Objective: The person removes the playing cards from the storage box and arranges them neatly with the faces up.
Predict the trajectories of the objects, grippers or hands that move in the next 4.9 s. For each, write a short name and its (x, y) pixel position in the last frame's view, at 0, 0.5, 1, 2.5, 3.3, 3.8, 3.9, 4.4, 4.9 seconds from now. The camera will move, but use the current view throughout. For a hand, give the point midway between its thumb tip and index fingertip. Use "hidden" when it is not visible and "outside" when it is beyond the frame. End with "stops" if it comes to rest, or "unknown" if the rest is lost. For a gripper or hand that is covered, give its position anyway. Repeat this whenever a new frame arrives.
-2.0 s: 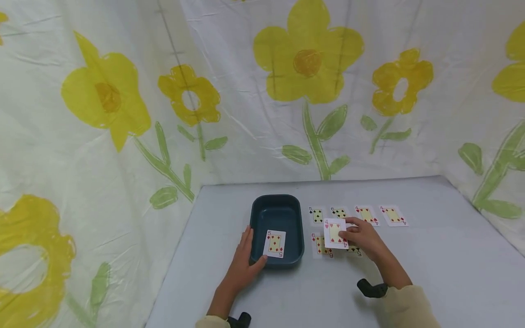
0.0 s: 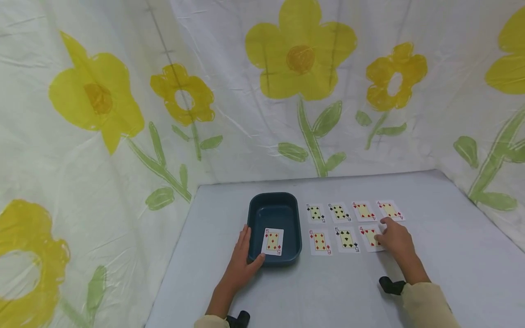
right hand: (378, 231) (373, 229) (343, 213) (274, 215) (269, 237) (271, 237) (272, 236) (272, 232) (267, 222)

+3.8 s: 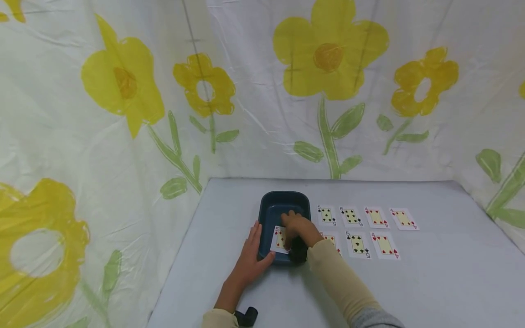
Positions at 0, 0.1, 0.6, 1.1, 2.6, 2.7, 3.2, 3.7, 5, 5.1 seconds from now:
red diamonds playing card: (281, 240) (282, 239) (281, 238) (279, 230) (295, 223) (301, 224) (325, 227) (349, 233) (410, 247) (412, 247)
right hand: (281, 235) (281, 234) (282, 231) (278, 220) (298, 213) (303, 214) (327, 217) (353, 224) (416, 238) (420, 238)

